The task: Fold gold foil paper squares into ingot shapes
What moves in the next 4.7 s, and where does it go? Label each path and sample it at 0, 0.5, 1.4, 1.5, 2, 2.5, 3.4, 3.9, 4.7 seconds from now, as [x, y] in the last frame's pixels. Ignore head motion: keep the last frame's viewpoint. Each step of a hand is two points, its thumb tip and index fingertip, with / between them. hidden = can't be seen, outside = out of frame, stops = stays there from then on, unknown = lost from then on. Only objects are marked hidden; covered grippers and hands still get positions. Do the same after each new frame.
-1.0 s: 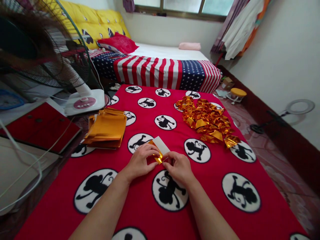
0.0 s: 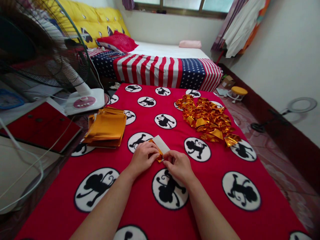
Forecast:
gold foil paper sheet with white backing: [158, 147] [159, 148] [158, 145] [158, 147] [155, 158] [163, 148] [156, 145] [156, 140] [161, 138]
left hand: [159, 154]/[160, 155] [155, 150]/[158, 150] [153, 145]/[150, 137] [153, 145]/[150, 138] [154, 145]/[156, 143] [149, 143]/[151, 140] [157, 146]/[154, 131] [155, 141]/[152, 132] [155, 145]/[150, 136]
right hand: [165, 162]/[164, 159] [158, 164]/[161, 159] [160, 159]/[157, 159] [157, 161]/[155, 162] [169, 155]/[162, 150] [180, 151]/[174, 145] [168, 158]/[161, 157] [162, 147]/[161, 147] [166, 140]/[168, 144]

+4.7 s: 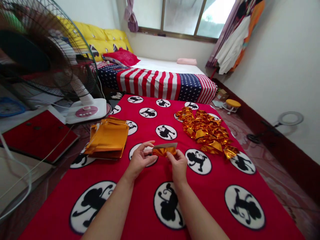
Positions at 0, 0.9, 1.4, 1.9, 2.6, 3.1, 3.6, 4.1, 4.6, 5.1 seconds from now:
left hand: [157, 157]/[153, 148] [157, 150]/[157, 151] [159, 155]/[157, 149] [157, 153]/[157, 151] stops
right hand: [168, 152]/[170, 156] [167, 152]/[167, 155] [167, 152]/[168, 149] [166, 153]/[166, 151] [168, 152]/[169, 154] [168, 153]/[169, 155] [169, 152]/[170, 155] [169, 152]/[176, 149] stops

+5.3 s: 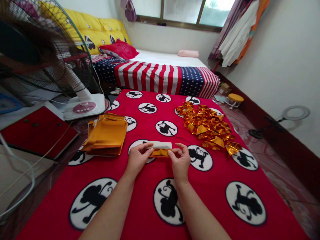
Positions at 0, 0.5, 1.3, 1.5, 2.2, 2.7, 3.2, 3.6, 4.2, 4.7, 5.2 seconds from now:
left hand: [155, 149]/[154, 144] [152, 150]/[153, 146] [150, 150]/[151, 145] [150, 149]/[151, 149] [152, 155]/[153, 151] [156, 154]/[153, 151] [153, 153]/[153, 151] [152, 150]/[154, 149] [162, 158]/[159, 145] [151, 153]/[151, 142] [152, 153]/[152, 141]
right hand: [170, 150]/[176, 145] [170, 155]/[170, 149] [168, 153]/[166, 151] [167, 153]/[164, 154] [164, 156]/[166, 154] [172, 157]/[169, 154] [145, 167]/[157, 150] [154, 171]/[162, 152] [157, 170]/[161, 153] [146, 168]/[152, 150] [150, 165]/[164, 146]

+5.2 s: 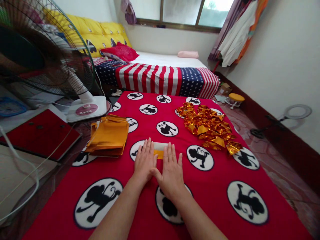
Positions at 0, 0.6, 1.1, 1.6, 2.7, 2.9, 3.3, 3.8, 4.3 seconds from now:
left hand: [154, 154]/[153, 142] [155, 154]/[154, 142] [156, 151]/[160, 143] [161, 162]/[165, 156] [161, 160]/[162, 162] [162, 162]/[162, 163] [160, 158]/[160, 161] stops
right hand: [152, 165]/[165, 147] [168, 150]/[169, 140] [173, 154]/[170, 150] [176, 160]/[169, 152] [169, 160]/[166, 161] stops

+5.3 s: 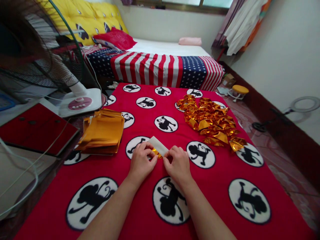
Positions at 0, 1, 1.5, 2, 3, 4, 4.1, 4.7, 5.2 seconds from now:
gold foil paper sheet with white backing: [157, 147] [157, 148] [158, 148] [158, 149] [157, 148] [164, 133] [164, 134] [164, 138] [160, 137]
left hand: [155, 154]/[154, 159] [155, 155]/[157, 154] [155, 155]/[156, 154] [155, 155]/[157, 154] [156, 155]/[157, 154] [161, 138]/[158, 139] [160, 137]/[158, 144] [158, 136]/[156, 146] [160, 139]/[156, 139]
right hand: [165, 157]/[166, 160] [167, 157]/[166, 158] [155, 175]/[157, 155] [156, 175]/[160, 155] [165, 156]/[165, 155] [163, 144]/[166, 139] [162, 144]/[165, 139] [161, 143]/[161, 143] [160, 144]/[161, 141]

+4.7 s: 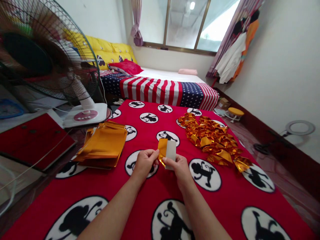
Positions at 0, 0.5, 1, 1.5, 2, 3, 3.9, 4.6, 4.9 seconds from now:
gold foil paper sheet with white backing: [166, 152] [163, 151] [163, 150] [159, 148] [161, 148] [165, 149] [165, 149] [165, 149] [161, 145]
left hand: [161, 149]/[158, 162] [162, 154]/[158, 153] [161, 153]/[155, 149] [160, 152]/[159, 152] [161, 156]/[159, 152] [162, 162]/[166, 157] [164, 162]/[166, 158] [164, 162]/[168, 160] [162, 156]/[162, 152]
right hand: [163, 158]/[163, 158] [162, 159]/[162, 156] [160, 162]/[165, 152] [168, 155]/[171, 149] [166, 159]/[162, 158] [165, 160]/[166, 156] [165, 159]/[168, 155] [166, 159]/[168, 155] [172, 153]/[174, 151]

